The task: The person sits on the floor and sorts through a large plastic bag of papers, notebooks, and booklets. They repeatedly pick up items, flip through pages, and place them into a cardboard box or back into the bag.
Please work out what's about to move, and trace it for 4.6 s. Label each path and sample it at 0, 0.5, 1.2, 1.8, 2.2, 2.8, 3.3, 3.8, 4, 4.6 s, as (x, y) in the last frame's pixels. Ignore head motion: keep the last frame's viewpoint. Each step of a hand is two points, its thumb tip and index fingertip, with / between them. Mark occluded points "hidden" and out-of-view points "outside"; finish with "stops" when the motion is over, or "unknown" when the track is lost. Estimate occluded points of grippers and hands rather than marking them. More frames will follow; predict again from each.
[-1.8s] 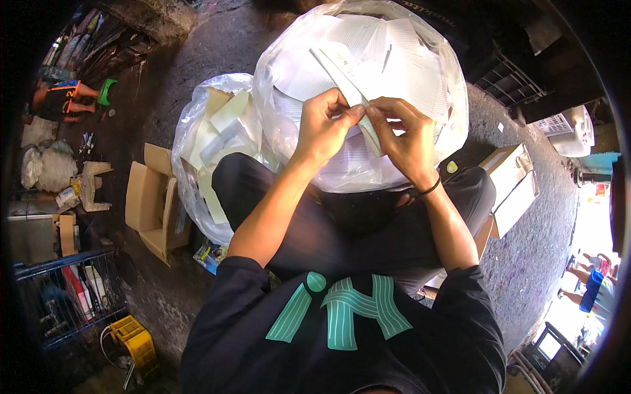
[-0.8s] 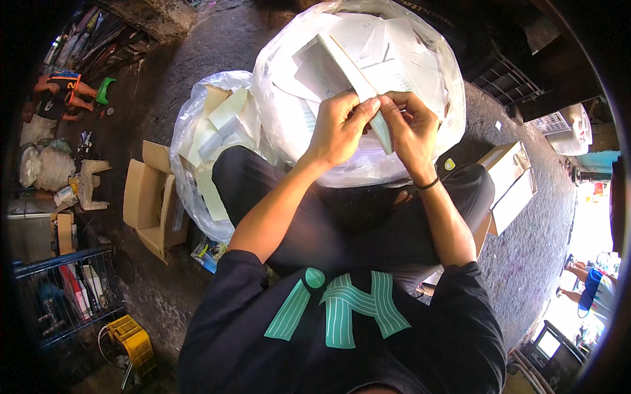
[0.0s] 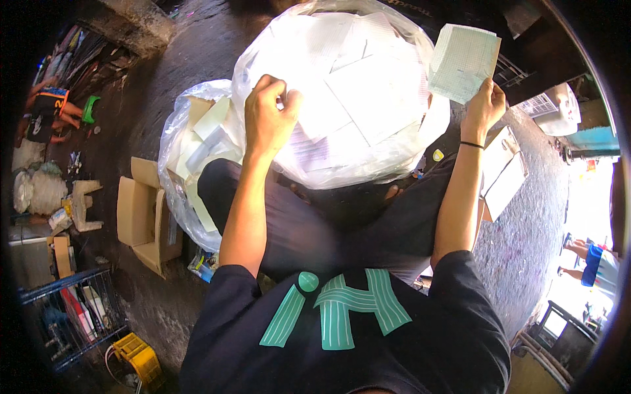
coverless notebook of pale green pages: (463, 64) (357, 89) (385, 94) (376, 68) (371, 75) (364, 75) (378, 83) (342, 96) (335, 109) (339, 114)
white sheet with blue doodle: (311, 94) (288, 70) (289, 93) stops
left hand: (297, 93)/(287, 99) (273, 82)/(266, 71) (208, 164)/(200, 151) (352, 87)/(350, 77) (344, 89)/(344, 83) (335, 103)/(329, 93) (359, 125)/(367, 113) (293, 74)/(296, 66) (290, 80)/(292, 74) (301, 94)/(309, 93)
right hand: (485, 76)/(479, 80) (368, 86)/(362, 84) (406, 89)/(412, 89) (416, 72)/(397, 71) (401, 81)/(384, 79) (386, 77)/(387, 76) (422, 76)/(413, 65) (397, 70)/(402, 51) (374, 76)/(361, 81) (369, 91)/(351, 91)

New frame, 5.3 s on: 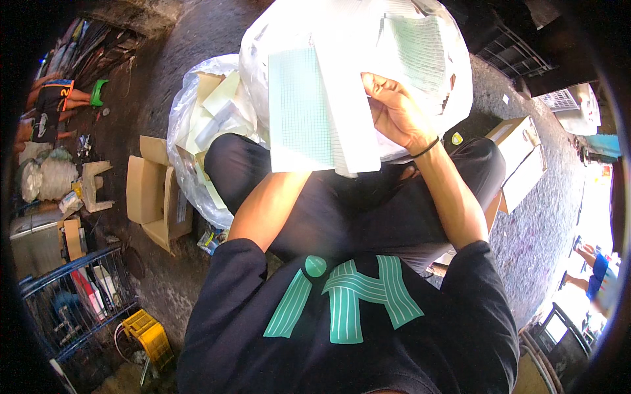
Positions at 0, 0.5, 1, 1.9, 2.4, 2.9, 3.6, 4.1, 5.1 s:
coverless notebook of pale green pages: (325, 106) (325, 106) (375, 83) (414, 82) (432, 113) (369, 31) (389, 25) (394, 24) (399, 4)
folded bunch of grid paper pages: hidden hidden hidden hidden hidden (357, 87) (329, 71) (329, 70) (323, 80)
left hand: (337, 90)/(346, 82) (332, 87)/(343, 80) (323, 73)/(326, 66) (389, 94)/(366, 61) (406, 105)/(405, 63) (332, 87)/(334, 23) (287, 59)/(281, 53) (291, 62)/(270, 46) (300, 59)/(291, 47)
right hand: (371, 80)/(357, 82) (372, 79)/(353, 76) (485, 56)/(475, 44) (461, 73)/(443, 57) (472, 72)/(456, 66) outside (399, 52)/(413, 29) (392, 52)/(402, 47) outside

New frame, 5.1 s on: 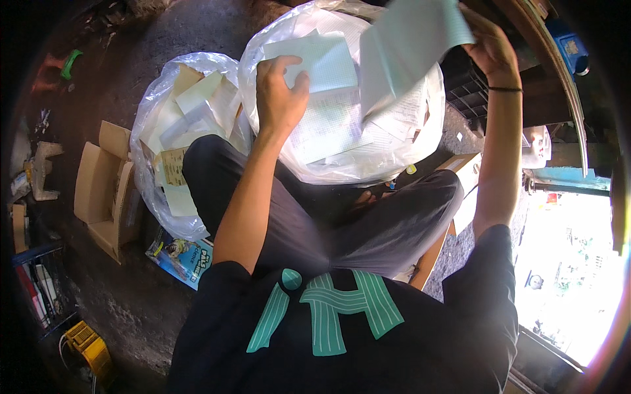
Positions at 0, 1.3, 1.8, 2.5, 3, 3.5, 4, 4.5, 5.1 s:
coverless notebook of pale green pages: (409, 49) (389, 42) (370, 65) (401, 80) stops
folded bunch of grid paper pages: (320, 98) (335, 119) (345, 122) (313, 73) (355, 113) (347, 126) (382, 116) (352, 115) (351, 114)
left hand: (304, 74)/(299, 60) (328, 89)/(321, 78) (337, 112)/(314, 93) (267, 66)/(282, 41) (308, 111)/(311, 97) (346, 108)/(337, 91) (328, 81)/(332, 77) (357, 114)/(354, 90) (341, 110)/(341, 96)
right hand: (468, 11)/(455, 7) (462, 14)/(455, 12) (429, 79)/(432, 82) (348, 121)/(332, 135) (378, 114)/(365, 114) (341, 128)/(338, 124) (400, 99)/(388, 108) (359, 110)/(350, 118) (364, 108)/(359, 122)

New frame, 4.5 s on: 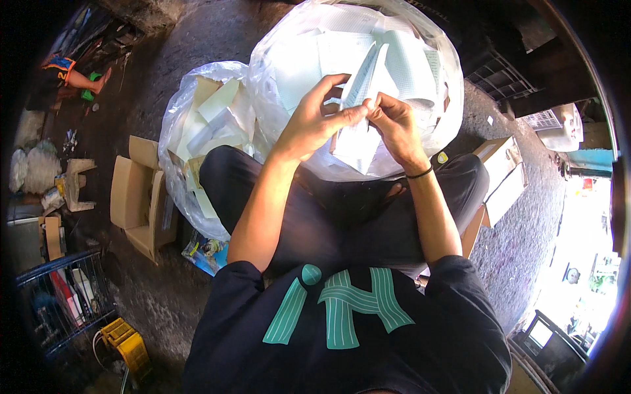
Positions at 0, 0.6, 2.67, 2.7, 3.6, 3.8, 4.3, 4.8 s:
folded bunch of grid paper pages: (360, 108) (362, 108) (365, 92) (365, 92) (384, 86) (451, 79) (459, 21) (318, 25)
white double sheet of grid paper: hidden hidden hidden hidden (306, 82) (272, 79) (355, 76) (387, 155)
left hand: (361, 107)/(357, 82) (349, 105)/(349, 90) (367, 112)/(361, 90) (368, 112)/(361, 89) (315, 90)/(317, 78) (228, 83)/(228, 67) (370, 134)/(389, 118) (414, 197)/(421, 174)
right hand: (366, 102)/(359, 111) (371, 100)/(370, 115) (377, 100)/(372, 94) (377, 102)/(372, 98) (433, 93)/(437, 87) (515, 89)/(521, 92) (459, 6)/outside (314, 47)/(326, 35)

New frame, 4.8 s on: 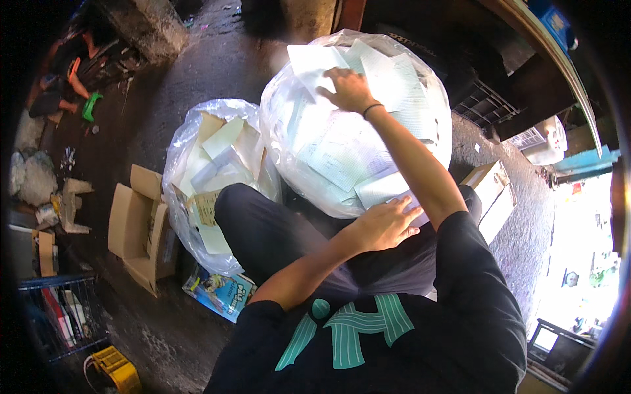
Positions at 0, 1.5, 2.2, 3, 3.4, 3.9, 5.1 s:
folded bunch of grid paper pages: (320, 69) (347, 73) (347, 73) (347, 73) (347, 73) (347, 73) hidden
white double sheet of grid paper: (386, 192) (375, 172) (379, 170) (385, 173) (388, 173) hidden hidden
left hand: (412, 228)/(418, 207) (355, 171)/(365, 156) (382, 179)/(397, 166) (402, 198)/(397, 172) (359, 133)/(356, 117) (256, 74)/(254, 75) (271, 70)/(256, 75)
right hand: (316, 90)/(326, 78) (441, 152)/(462, 140) (431, 192)/(421, 205) (439, 192)/(433, 206) (454, 190)/(457, 196) (350, 103)/(365, 73) (434, 127)/(436, 114)

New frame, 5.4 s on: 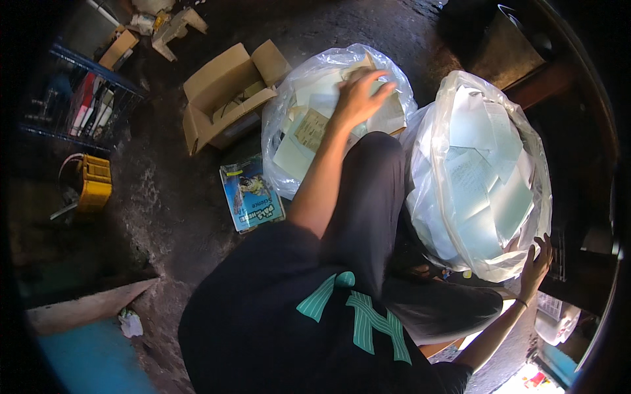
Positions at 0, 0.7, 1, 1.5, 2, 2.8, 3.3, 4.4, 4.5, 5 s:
smaller clear plastic bag of yellowish papers: (333, 118) (333, 118) (333, 118) (333, 118) (334, 126) (346, 113) (343, 108) (333, 114) (343, 114) (342, 134)
left hand: (396, 94)/(394, 79) (399, 139)/(398, 118) (361, 133)/(369, 119) (378, 151)/(385, 134) (277, 173)/(263, 172) (297, 114)/(280, 98) (413, 110)/(408, 111) (402, 130)/(394, 121) (410, 129)/(404, 120) (321, 219)/(325, 210)
right hand: (534, 248)/(537, 241) (512, 285)/(516, 283) (494, 288)/(497, 286) (482, 275)/(485, 271) (483, 268)/(485, 264) (474, 271)/(476, 267) (474, 270)/(476, 266) (474, 263)/(478, 257) (475, 264)/(479, 258) (476, 280)/(482, 275)

